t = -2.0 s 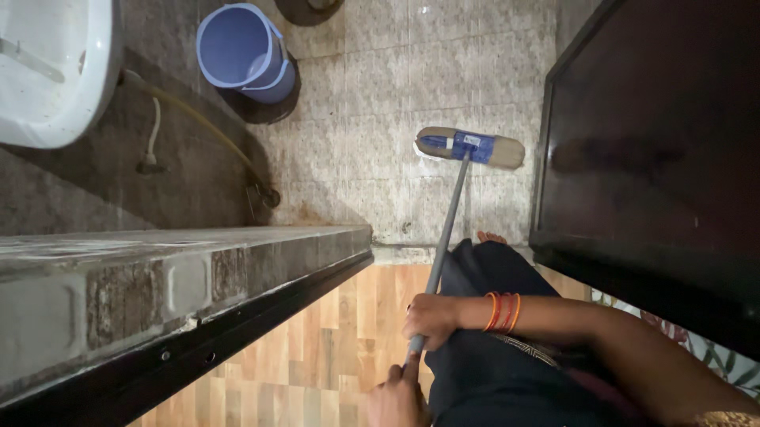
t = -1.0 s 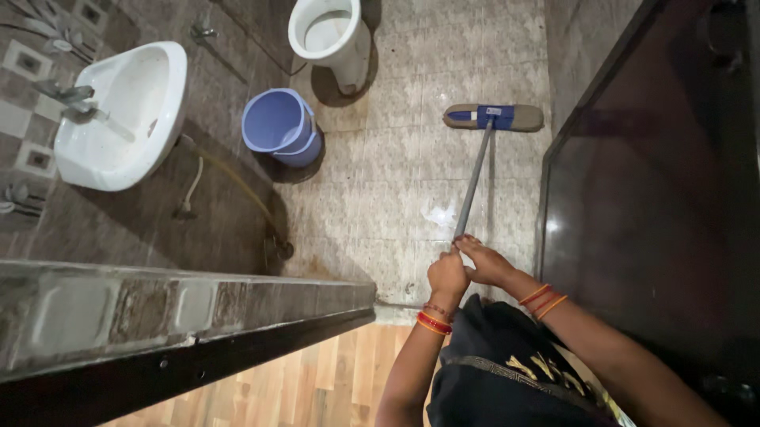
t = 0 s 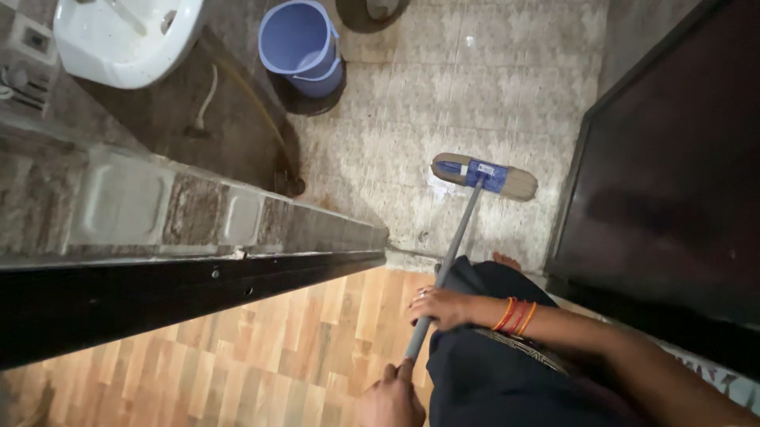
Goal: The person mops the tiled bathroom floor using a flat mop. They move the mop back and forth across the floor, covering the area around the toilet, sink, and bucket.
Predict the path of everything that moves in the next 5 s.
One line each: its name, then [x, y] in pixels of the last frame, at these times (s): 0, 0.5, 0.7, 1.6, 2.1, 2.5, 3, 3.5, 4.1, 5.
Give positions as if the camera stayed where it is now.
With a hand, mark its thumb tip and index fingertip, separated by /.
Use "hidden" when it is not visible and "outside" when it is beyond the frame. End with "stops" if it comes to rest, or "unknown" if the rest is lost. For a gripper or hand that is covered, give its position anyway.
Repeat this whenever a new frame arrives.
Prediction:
flat mop with grey handle and blue head: [464, 222] [501, 135] [516, 103] [515, 120] [528, 81] [517, 133] [515, 98] [533, 4] [545, 56] [586, 62]
left hand: [410, 389]/[408, 359] [488, 260]/[483, 249] [505, 227]/[501, 214] [511, 269]/[501, 248] [518, 214]/[509, 200] [497, 292]/[493, 269] [499, 234]/[493, 220] [524, 111]/[520, 108] [536, 166]/[538, 131] [601, 143]/[607, 134]
right hand: [432, 321]/[414, 323] [471, 248]/[465, 232] [490, 226]/[487, 213] [496, 259]/[495, 250] [504, 211]/[501, 201] [487, 290]/[480, 276] [474, 237]/[473, 224] [518, 112]/[516, 98] [540, 159]/[548, 153] [618, 158]/[604, 144]

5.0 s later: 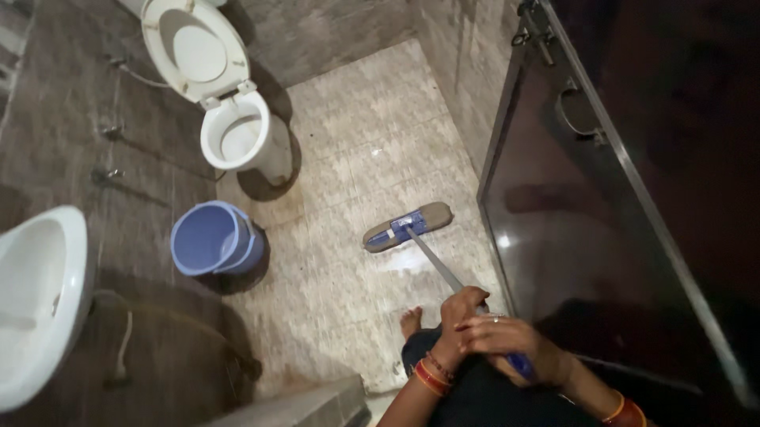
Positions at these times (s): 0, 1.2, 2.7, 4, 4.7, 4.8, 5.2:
flat mop with grey handle and blue head: [432, 257] [381, 163] [355, 153] [339, 189] [337, 190] [342, 201] [360, 234]
left hand: [484, 307]/[486, 295] [426, 243]/[422, 228] [404, 222]/[396, 211] [407, 254]/[400, 248] [403, 258]/[398, 251] [410, 259]/[405, 256] [437, 293]/[432, 285]
right hand: [487, 358]/[469, 352] [415, 267]/[412, 259] [390, 238]/[390, 233] [403, 271]/[392, 264] [404, 282]/[400, 269] [408, 285]/[408, 274] [436, 299]/[436, 300]

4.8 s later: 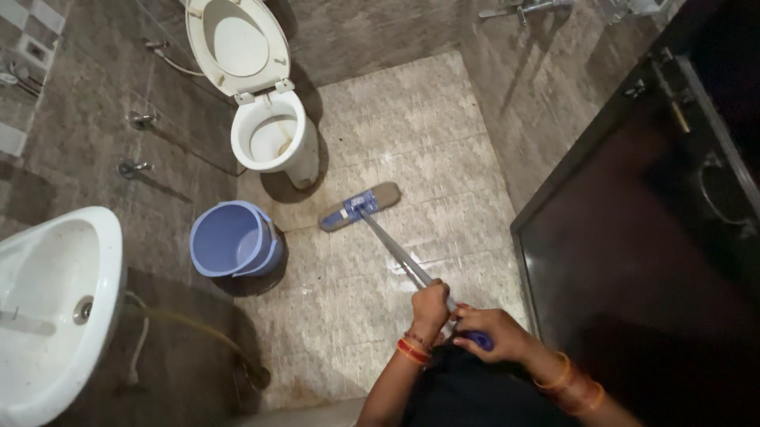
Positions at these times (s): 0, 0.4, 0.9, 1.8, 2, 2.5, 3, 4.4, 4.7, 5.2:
flat mop with grey handle and blue head: [385, 238] [410, 283] [369, 241] [387, 289] [425, 321] [395, 299] [352, 248] [458, 249] [427, 198] [419, 176]
left hand: [450, 301]/[445, 297] [485, 349]/[480, 339] [433, 295]/[431, 289] [458, 342]/[455, 333] [495, 364]/[485, 359] [473, 344]/[461, 331] [422, 293]/[420, 289] [501, 341]/[495, 322] [463, 276]/[458, 246] [436, 270]/[432, 247]
right hand: [459, 343]/[460, 332] [505, 381]/[506, 382] [440, 321]/[434, 319] [479, 388]/[473, 377] [512, 417]/[521, 413] [480, 383]/[479, 385] [435, 324]/[429, 321] [509, 384]/[484, 377] [465, 308]/[453, 299] [444, 269]/[441, 258]

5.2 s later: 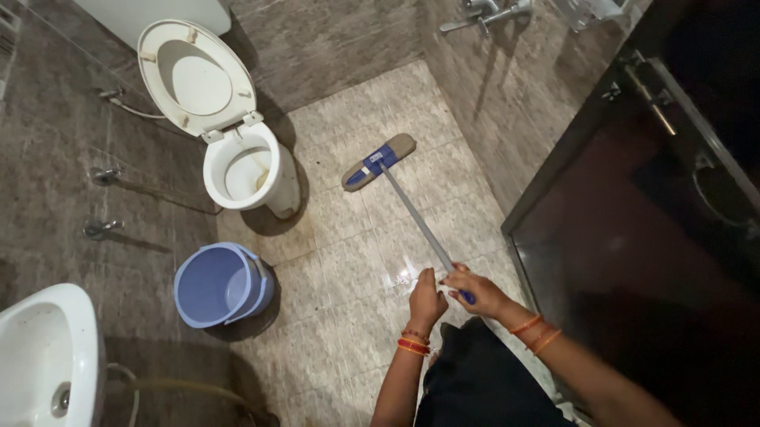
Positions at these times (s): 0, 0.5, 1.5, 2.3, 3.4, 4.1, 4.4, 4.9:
flat mop with grey handle and blue head: [405, 200] [456, 263] [453, 235] [446, 255] outside [358, 361] outside outside
left hand: [439, 293]/[431, 269] [515, 331]/[506, 304] [504, 299]/[504, 293] [491, 312]/[492, 307] outside [426, 385]/[429, 381] outside outside
right hand: [449, 293]/[444, 283] [530, 394]/[523, 385] [518, 353]/[502, 348] [522, 381]/[513, 377] outside outside outside outside

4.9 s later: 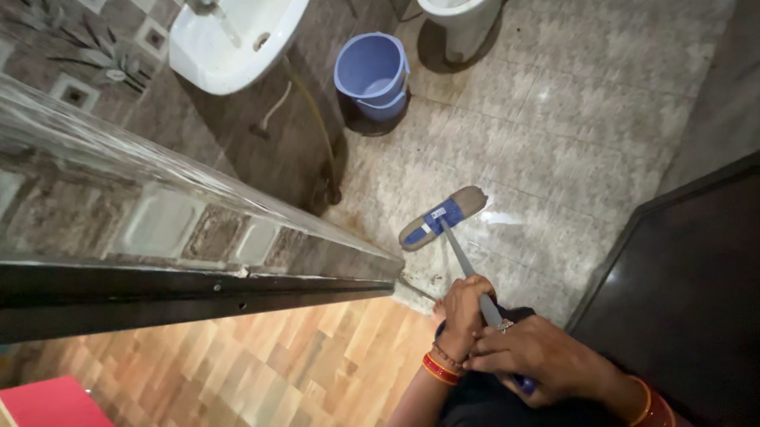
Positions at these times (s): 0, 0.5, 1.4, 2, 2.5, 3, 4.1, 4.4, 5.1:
flat mop with grey handle and blue head: [457, 249] [422, 192] [419, 204] [420, 229] [394, 194] [388, 197] [406, 202] [401, 169] [427, 198]
left hand: [488, 297]/[491, 300] [458, 250]/[458, 249] [461, 246]/[464, 246] [470, 276]/[472, 268] [438, 243]/[438, 237] [435, 244]/[437, 241] [442, 261]/[448, 254] [431, 233]/[435, 228] [473, 244]/[473, 236]
right hand: [502, 380]/[476, 367] [471, 303]/[454, 294] [473, 283]/[466, 279] [489, 319]/[474, 309] [449, 267]/[440, 259] [454, 286]/[437, 281] [419, 307]/[420, 307] [423, 280]/[415, 270] [480, 290]/[471, 285]

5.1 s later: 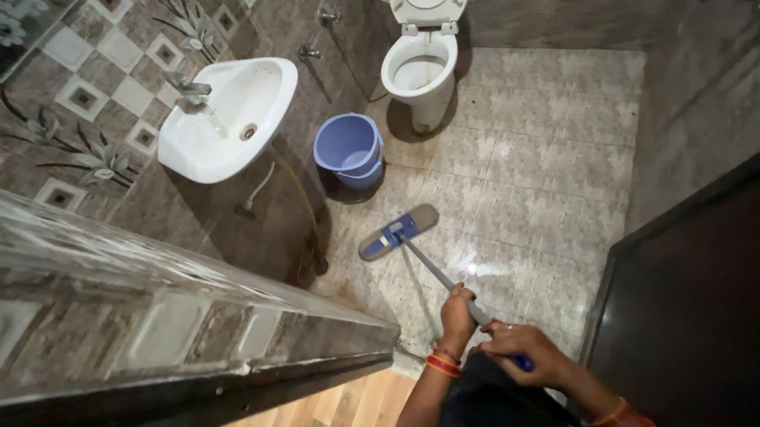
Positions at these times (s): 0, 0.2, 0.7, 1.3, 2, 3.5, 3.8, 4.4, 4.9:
flat mop with grey handle and blue head: [425, 261] [461, 295] [481, 297] [422, 227] [415, 296] [439, 330] [473, 326] [517, 289] [511, 337]
left hand: [472, 304]/[472, 295] [510, 328]/[508, 313] [530, 332]/[530, 321] [455, 284]/[458, 271] outside/[450, 410] outside outside outside/[482, 424] outside
right hand: [493, 355]/[484, 350] [537, 386]/[524, 371] [559, 403]/[537, 400] [476, 328]/[458, 324] [441, 382]/[424, 385] outside outside [478, 371]/[484, 370] outside

